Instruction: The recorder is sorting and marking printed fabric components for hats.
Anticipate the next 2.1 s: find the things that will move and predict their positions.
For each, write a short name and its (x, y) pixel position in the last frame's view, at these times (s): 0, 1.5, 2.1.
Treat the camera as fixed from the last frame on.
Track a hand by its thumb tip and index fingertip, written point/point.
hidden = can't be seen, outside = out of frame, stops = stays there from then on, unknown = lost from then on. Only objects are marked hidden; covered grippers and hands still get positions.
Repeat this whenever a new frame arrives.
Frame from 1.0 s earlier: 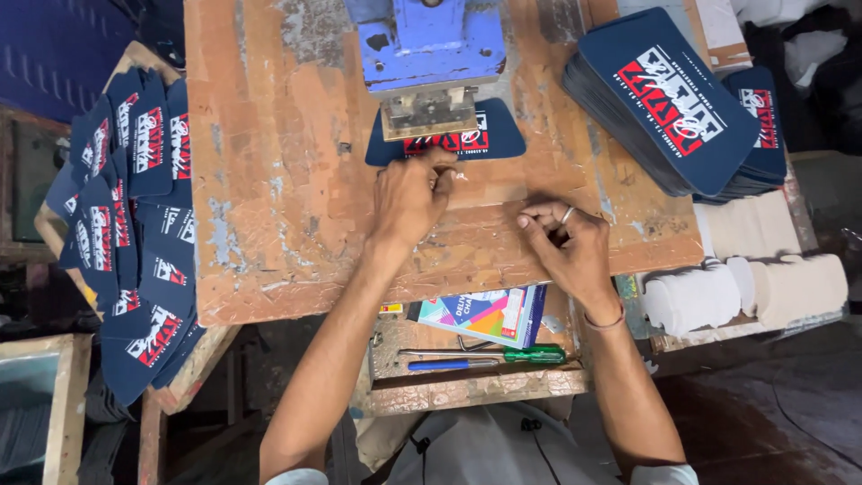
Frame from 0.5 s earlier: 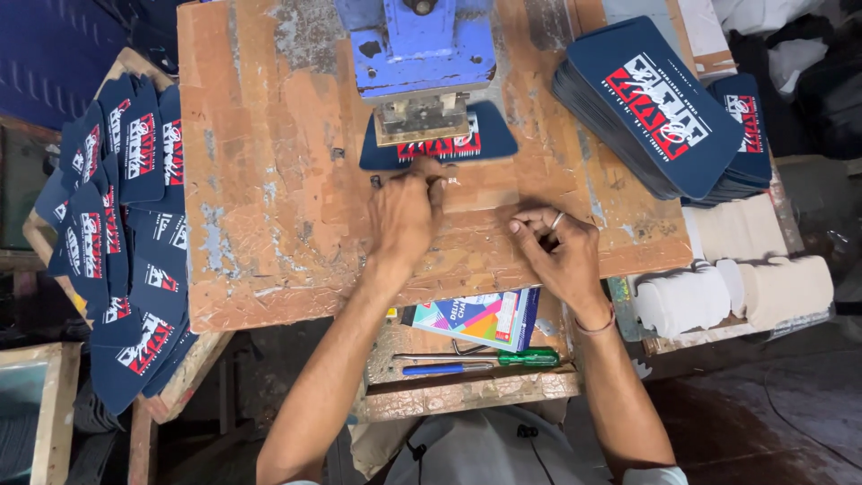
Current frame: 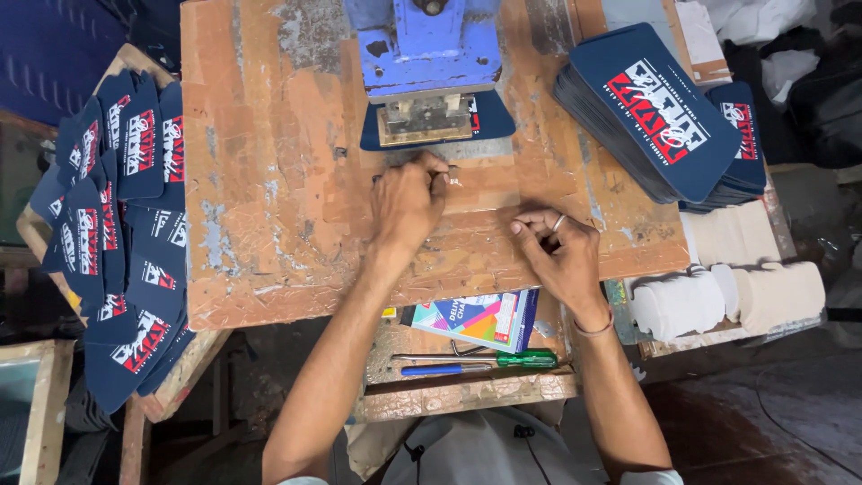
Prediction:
small piece of brownish tape: hidden (438, 321) (440, 303)
left hand: (438, 178)/(444, 167) (432, 329)/(426, 281) (432, 307)/(403, 258)
right hand: (516, 225)/(520, 218) (520, 229)/(524, 226) (455, 316)/(448, 299)

